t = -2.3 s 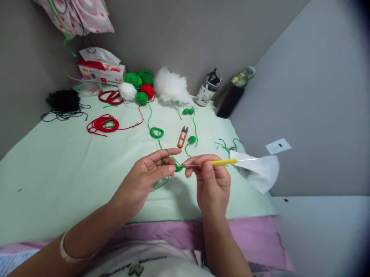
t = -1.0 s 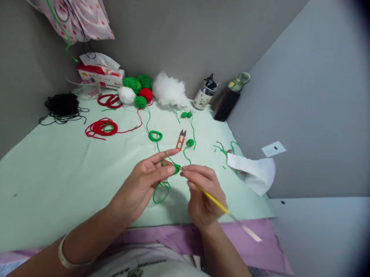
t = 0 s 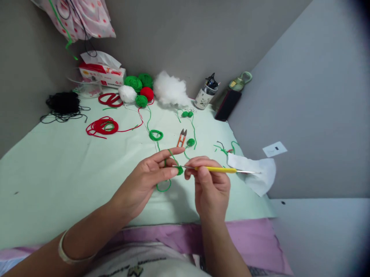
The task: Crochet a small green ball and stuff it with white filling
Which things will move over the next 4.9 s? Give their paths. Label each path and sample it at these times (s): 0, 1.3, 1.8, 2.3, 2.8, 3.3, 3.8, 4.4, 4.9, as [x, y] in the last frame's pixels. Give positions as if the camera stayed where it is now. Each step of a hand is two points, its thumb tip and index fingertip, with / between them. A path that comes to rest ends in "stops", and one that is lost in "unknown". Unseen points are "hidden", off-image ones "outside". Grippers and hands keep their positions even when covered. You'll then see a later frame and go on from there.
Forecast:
yellow-handled crochet hook: [217, 169] [219, 177] [216, 168] [222, 175] [216, 173] [215, 180] [218, 170] [233, 177] [213, 170]
left hand: [180, 167]/[182, 150] [183, 168]/[184, 153] [186, 173]/[186, 155] [180, 162]/[179, 149] [179, 163]/[180, 149] [184, 166]/[182, 148] [179, 166]/[178, 148] [181, 166]/[186, 158] [182, 171]/[183, 153]
right hand: [200, 166]/[193, 166] [194, 170]/[187, 168] [202, 165]/[193, 167] [198, 169]/[190, 166] [198, 166]/[193, 164] [192, 171]/[188, 167] [199, 167]/[191, 167] [207, 169]/[200, 167] [197, 165]/[189, 165]

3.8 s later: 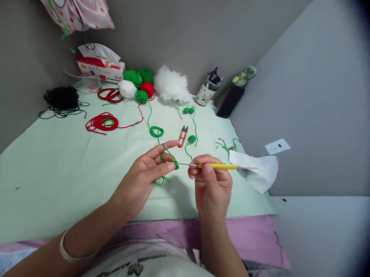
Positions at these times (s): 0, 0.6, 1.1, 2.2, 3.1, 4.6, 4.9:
yellow-handled crochet hook: [220, 166] [235, 174] [215, 167] [223, 171] [223, 183] [222, 185] [220, 177]
left hand: [179, 163]/[178, 144] [181, 162]/[187, 155] [183, 167]/[183, 149] [180, 166]/[180, 151] [179, 163]/[178, 149] [178, 162]/[180, 150] [183, 168]/[183, 150]
right hand: [199, 163]/[192, 163] [208, 166]/[202, 164] [198, 162]/[189, 161] [204, 166]/[196, 167] [198, 172]/[192, 168] [196, 176]/[187, 171] [194, 169]/[187, 166]

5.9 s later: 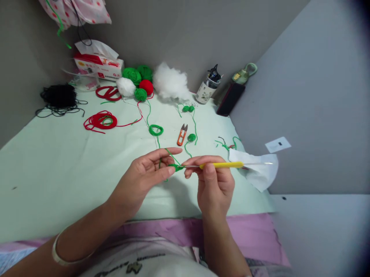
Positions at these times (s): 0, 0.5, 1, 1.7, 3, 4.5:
yellow-handled crochet hook: [223, 165] [226, 195] [227, 188] [220, 171] [189, 207] [221, 172]
small green crochet piece with working yarn: [177, 167] [175, 166] [176, 165] [181, 168] [176, 164] [170, 163]
right hand: [208, 163]/[197, 164] [197, 180]/[189, 174] [199, 177]/[189, 173] [196, 166]/[188, 163] [181, 177]/[171, 172] [194, 165]/[182, 161]

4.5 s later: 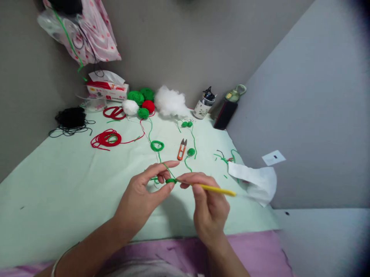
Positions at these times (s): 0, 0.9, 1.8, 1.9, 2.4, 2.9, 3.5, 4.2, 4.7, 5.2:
yellow-handled crochet hook: [217, 190] [209, 181] [228, 196] [220, 186] [224, 189] [217, 180] [221, 190] [216, 196] [214, 186] [222, 194]
small green crochet piece with working yarn: [171, 182] [179, 184] [176, 183] [181, 188] [176, 181] [180, 186] [175, 184] [182, 184] [181, 184] [176, 185]
left hand: [175, 182]/[179, 164] [179, 181]/[181, 163] [180, 180]/[181, 166] [182, 183]/[183, 166] [179, 178]/[182, 169] [181, 182]/[182, 169] [176, 184]/[177, 170] [186, 182]/[184, 165] [183, 182]/[184, 167] [179, 183]/[180, 167]
right hand: [193, 183]/[182, 180] [191, 179]/[187, 177] [204, 186]/[196, 185] [201, 182]/[195, 183] [202, 183]/[196, 182] [202, 178]/[194, 181] [200, 184]/[192, 184] [190, 187]/[184, 184] [196, 180]/[190, 180] [198, 188]/[190, 184]

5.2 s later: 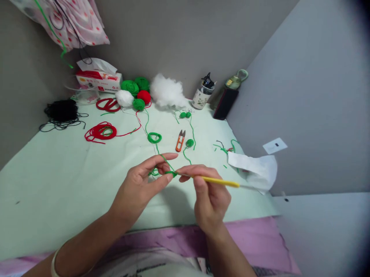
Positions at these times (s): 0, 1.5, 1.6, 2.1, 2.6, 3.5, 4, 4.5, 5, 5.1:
yellow-handled crochet hook: [220, 182] [217, 169] [220, 179] [219, 174] [224, 176] [219, 171] stops
left hand: [175, 173]/[176, 156] [176, 173]/[177, 158] [176, 173]/[177, 158] [177, 171]/[178, 156] [176, 168]/[179, 157] [174, 168]/[174, 166] [174, 169]/[174, 167] [176, 171]/[176, 167] [178, 171]/[178, 167] [178, 172]/[177, 169]
right hand: [195, 177]/[186, 173] [201, 168]/[191, 170] [198, 175]/[187, 171] [201, 170]/[191, 171] [203, 170]/[196, 170] [204, 168]/[195, 168] [202, 168]/[194, 167] [200, 169]/[192, 171] stops

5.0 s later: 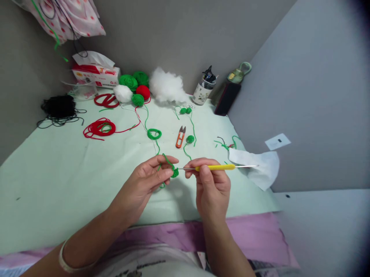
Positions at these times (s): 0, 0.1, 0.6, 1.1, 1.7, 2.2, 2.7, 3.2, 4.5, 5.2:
yellow-handled crochet hook: [217, 168] [217, 168] [218, 170] [220, 177] [217, 174] [208, 170] [217, 160] [218, 174] [211, 208] [233, 172]
small green crochet piece with working yarn: [175, 172] [175, 172] [175, 173] [176, 172] [178, 174] [179, 174] [201, 177] [181, 186] [181, 169] [179, 168]
left hand: [177, 168]/[177, 163] [177, 168]/[177, 166] [178, 170]/[174, 170] [179, 169]/[173, 170] [180, 172]/[175, 149] [177, 169]/[174, 149] unknown
right hand: [202, 165]/[193, 167] [203, 165]/[193, 166] [201, 167]/[193, 168] [198, 170]/[189, 170] [198, 169]/[190, 169] [193, 168]/[186, 168] [212, 159]/[203, 166] [201, 170]/[186, 175] [188, 176]/[186, 170] [214, 166]/[206, 166]

